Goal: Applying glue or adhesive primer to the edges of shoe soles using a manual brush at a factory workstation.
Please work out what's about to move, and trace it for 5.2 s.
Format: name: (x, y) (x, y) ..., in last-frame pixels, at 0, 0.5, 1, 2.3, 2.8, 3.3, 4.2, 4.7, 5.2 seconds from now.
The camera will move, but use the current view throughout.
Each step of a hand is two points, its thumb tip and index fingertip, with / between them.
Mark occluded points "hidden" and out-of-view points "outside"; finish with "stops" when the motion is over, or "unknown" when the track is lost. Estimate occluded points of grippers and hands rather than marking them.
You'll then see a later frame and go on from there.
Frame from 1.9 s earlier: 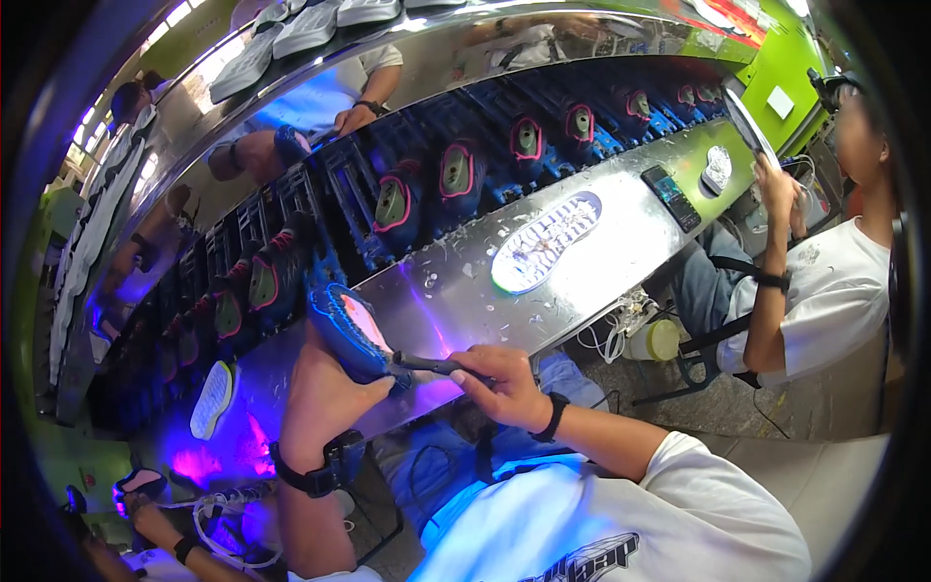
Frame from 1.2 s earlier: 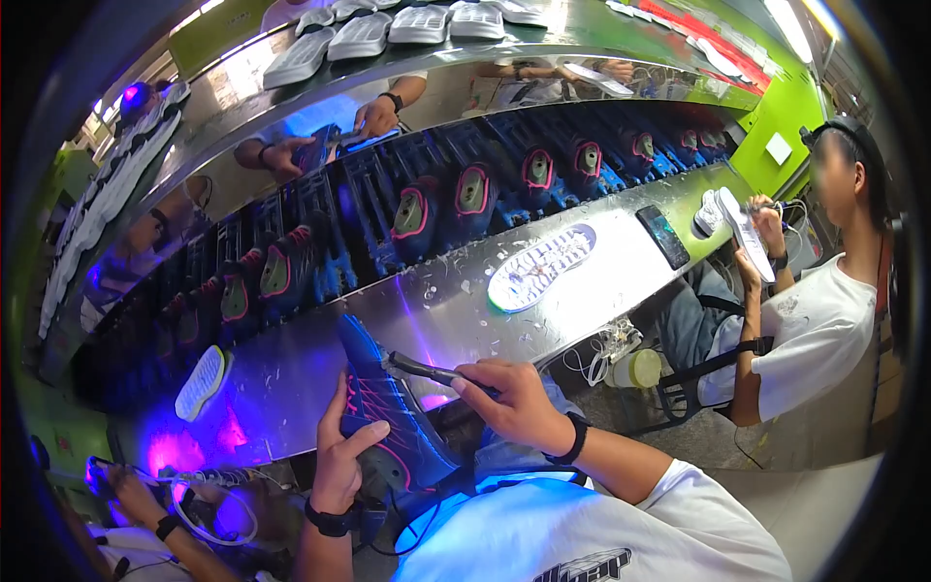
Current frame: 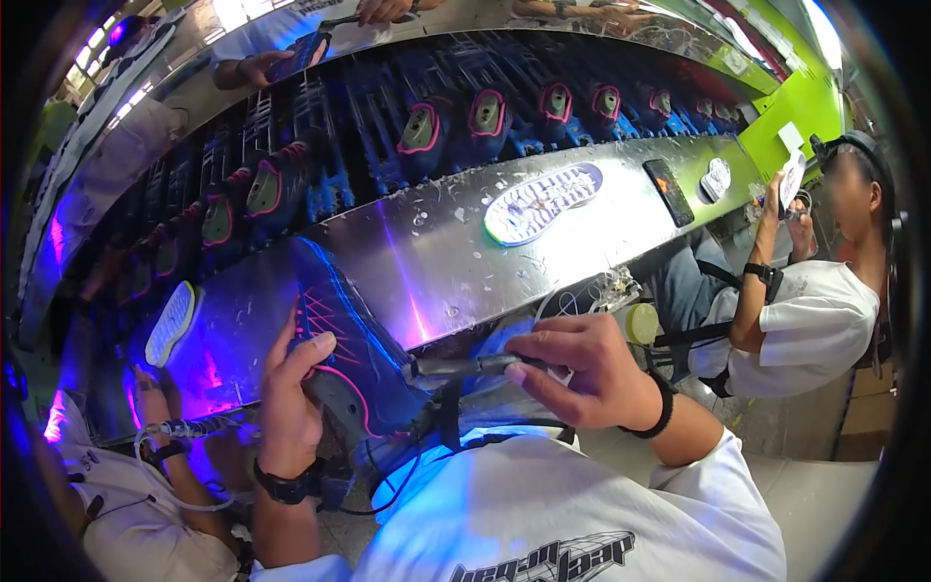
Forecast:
black glue brush: (465, 365) (474, 334) (484, 291) (491, 299) (467, 240) (473, 207) (502, 277) (544, 246) (542, 245)
navy shoe with pink trim: (354, 349) (360, 341) (375, 351) (376, 353) (395, 345) (391, 348) (417, 279) (411, 114) (327, 160)
left hand: (326, 342)/(319, 293) (313, 320)/(333, 308) (320, 327)/(371, 333) (350, 360)/(406, 376) (355, 346)/(424, 347) (360, 341)/(426, 335) (346, 283)/(394, 262) (406, 140)/(398, 98) (281, 187)/(263, 166)
right hand: (517, 373)/(510, 350) (535, 341)/(526, 318) (554, 292)/(541, 259) (531, 300)/(521, 283) (484, 348)/(508, 240) (457, 316)/(496, 215) (546, 300)/(530, 282) (576, 265)/(550, 261) (576, 257)/(548, 252)

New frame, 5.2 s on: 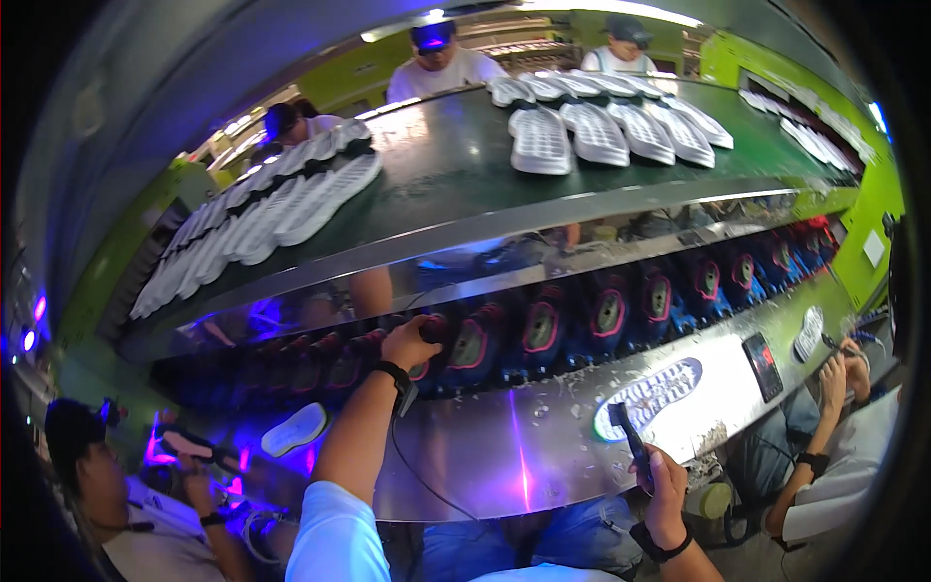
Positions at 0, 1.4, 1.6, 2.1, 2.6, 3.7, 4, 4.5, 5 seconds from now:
black glue brush: (633, 441) (512, 484) (518, 478) (504, 484) (569, 471) (482, 483) (473, 512) (475, 486) (467, 505)
navy shoe with pink trim: (425, 342) (460, 493) (444, 500) (441, 495) (400, 474) (416, 525) stops
left hand: (437, 342)/(424, 318) (430, 507)/(435, 462) (402, 500)/(427, 466) (411, 502)/(427, 465) (373, 480)/(372, 442) (441, 537)/(414, 519) (438, 536)/(409, 519) (432, 541)/(410, 526) (427, 533)/(404, 523)
right hand: (656, 455)/(638, 445) (505, 550)/(501, 494) (519, 538)/(521, 488) (469, 533)/(495, 494) (547, 505)/(558, 481) (496, 498)/(499, 507) (488, 520)/(486, 526) (489, 498)/(496, 498) (480, 521)/(485, 520)

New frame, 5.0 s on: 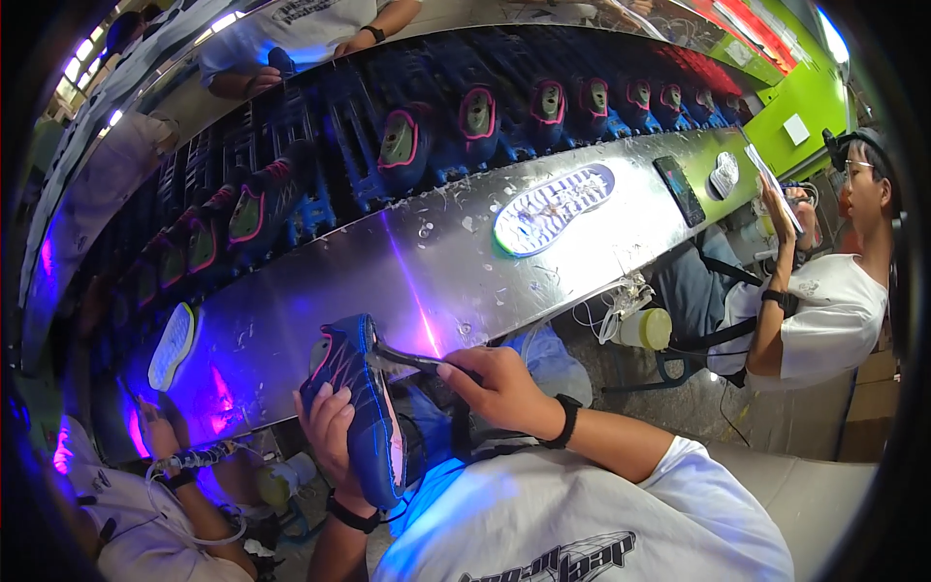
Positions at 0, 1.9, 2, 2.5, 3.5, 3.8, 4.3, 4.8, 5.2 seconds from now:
black glue brush: (417, 361) (397, 295) (382, 295) (376, 313) (395, 367) (386, 348) (405, 400) (401, 391) (368, 365)
navy shoe with pink trim: (361, 407) (322, 293) (307, 283) (286, 276) (325, 395) (324, 393) (307, 392) (303, 381) (301, 383)
left hand: (382, 417)/(351, 412) (347, 329)/(316, 261) (349, 330)/(318, 264) (322, 328)/(288, 249) (335, 421)/(306, 327) (333, 423)/(306, 328) (297, 397)/(285, 324) (276, 356)/(294, 333) (260, 359)/(303, 353)
right hand: (443, 377)/(445, 375) (428, 310)/(421, 294) (409, 310)/(404, 295) (399, 326)/(395, 317) (426, 375)/(426, 364) (423, 366)/(427, 357) (445, 412)/(439, 395) (458, 400)/(455, 379) (439, 370)/(432, 338)

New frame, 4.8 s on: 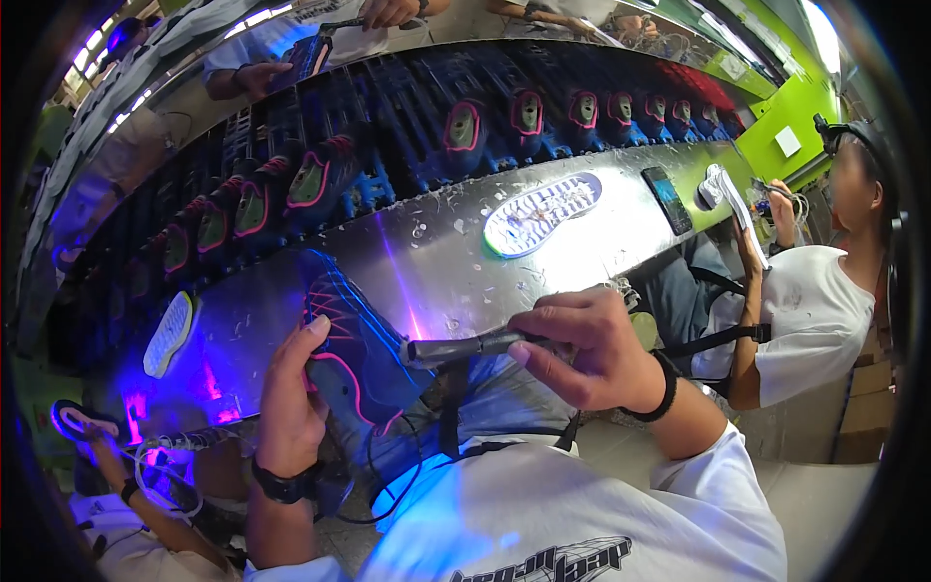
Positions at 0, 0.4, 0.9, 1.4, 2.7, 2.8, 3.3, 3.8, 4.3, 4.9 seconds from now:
black glue brush: (465, 348) (448, 317) (417, 305) (426, 319) (535, 272) (524, 271) (495, 282) (422, 327) (384, 348) (383, 415)
navy shoe with pink trim: (356, 346) (353, 349) (334, 356) (328, 363) (354, 125) (316, 159) (346, 168) stops
navy shoe with pink trim: (319, 179) (319, 179) (319, 179) (319, 179) (319, 179) (319, 179) (235, 228) (258, 348) (318, 425) (318, 431)
left hand: (321, 324)/(334, 305) (302, 327)/(343, 325) (306, 358)/(355, 372) (303, 362)/(360, 376) (386, 141)/(382, 109) (323, 169)/(318, 135) (241, 216)/(224, 191) (311, 371)/(245, 319) (358, 448)/(310, 428) (354, 453)/(311, 435)
right hand: (521, 352)/(515, 334) (516, 317)/(510, 290) (482, 306)/(468, 275) (473, 323)/(465, 305) (544, 294)/(533, 295) (537, 293)/(527, 297) (509, 313)/(504, 305) (443, 348)/(449, 336) (405, 360)/(415, 368) (410, 420)/(414, 425)

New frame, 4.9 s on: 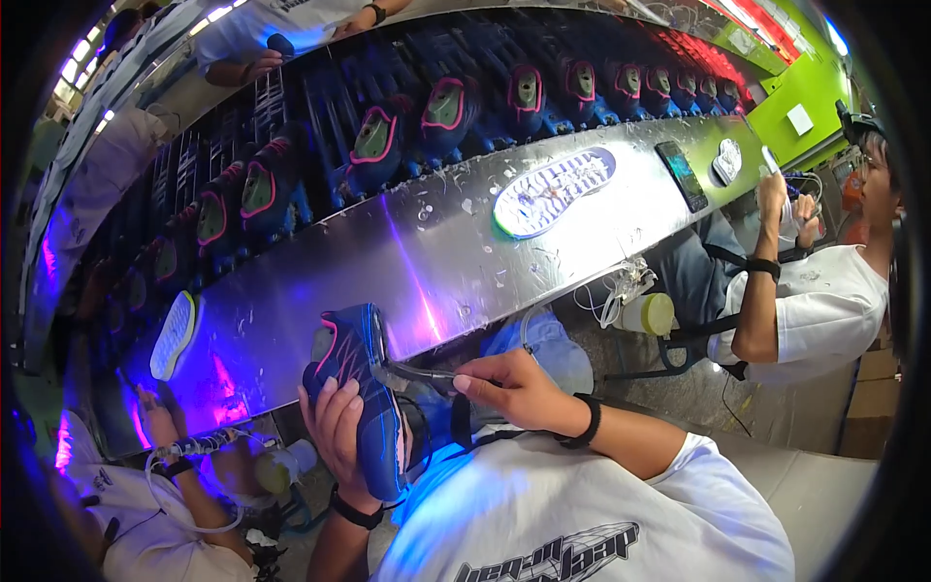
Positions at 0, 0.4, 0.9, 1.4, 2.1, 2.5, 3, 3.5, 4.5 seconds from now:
black glue brush: (428, 377) (451, 410) (515, 382) (465, 296) (397, 303) (416, 313) (450, 340) (461, 361) (542, 343)
navy shoe with pink trim: (364, 396) (369, 392) (409, 352) (379, 291) (303, 250) (294, 296) (388, 401) (402, 421) (420, 394)
left hand: (399, 417)/(358, 401) (411, 407)/(363, 377) (432, 355)/(380, 302) (384, 330)/(357, 247) (340, 322)/(301, 239) (322, 333)/(260, 262) (388, 417)/(316, 311) (394, 436)/(321, 313) (308, 339)/(325, 317)
right hand: (456, 381)/(457, 387) (484, 419)/(477, 404) (548, 403)/(540, 380) (516, 310)/(509, 287) (421, 315)/(413, 303) (440, 330)/(435, 324) (491, 355)/(484, 339) (514, 373)/(503, 359) (607, 344)/(597, 316)

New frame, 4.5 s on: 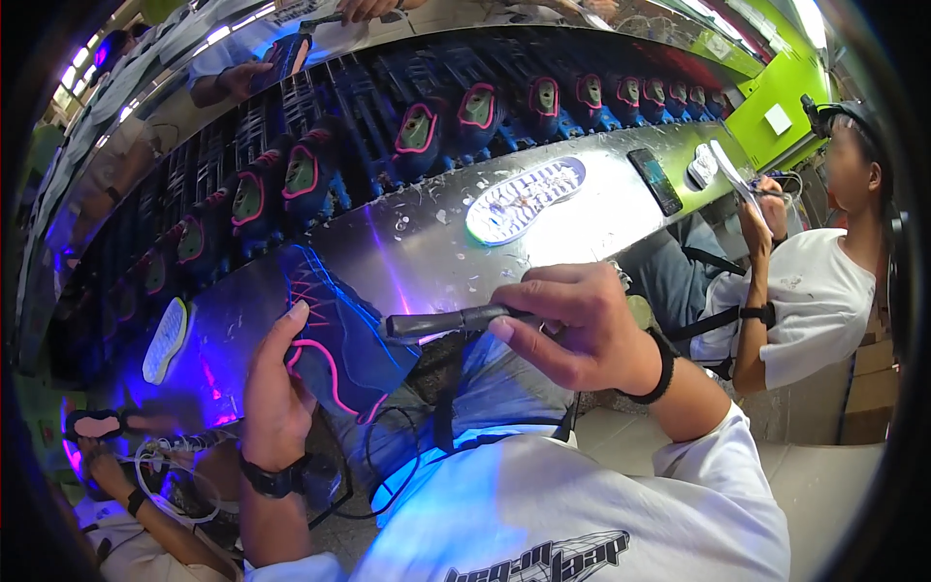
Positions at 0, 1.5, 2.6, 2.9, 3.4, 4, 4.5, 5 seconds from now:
black glue brush: (451, 322) (437, 299) (511, 236) (511, 241) (512, 226) (436, 304) (377, 381) (366, 421)
navy shoe with pink trim: (343, 338) (342, 346) (389, 141) (389, 129) (397, 119) stops
navy shoe with pink trim: (253, 196) (253, 196) (253, 196) (253, 196) (266, 185) (253, 305) (326, 418) (331, 425)
left hand: (300, 308)/(316, 295) (313, 353)/(373, 357) (383, 134)/(366, 102) (398, 122)/(381, 100) (282, 178)/(275, 157) (282, 324)/(237, 287) (352, 422)/(309, 412) (353, 424)/(317, 428)
right hand: (504, 329)/(501, 306) (479, 302)/(471, 282) (524, 268)/(512, 264) (526, 272)/(513, 271) (529, 254)/(510, 255) (462, 332)/(440, 327) (395, 405)/(386, 406) (376, 450)/(392, 463)

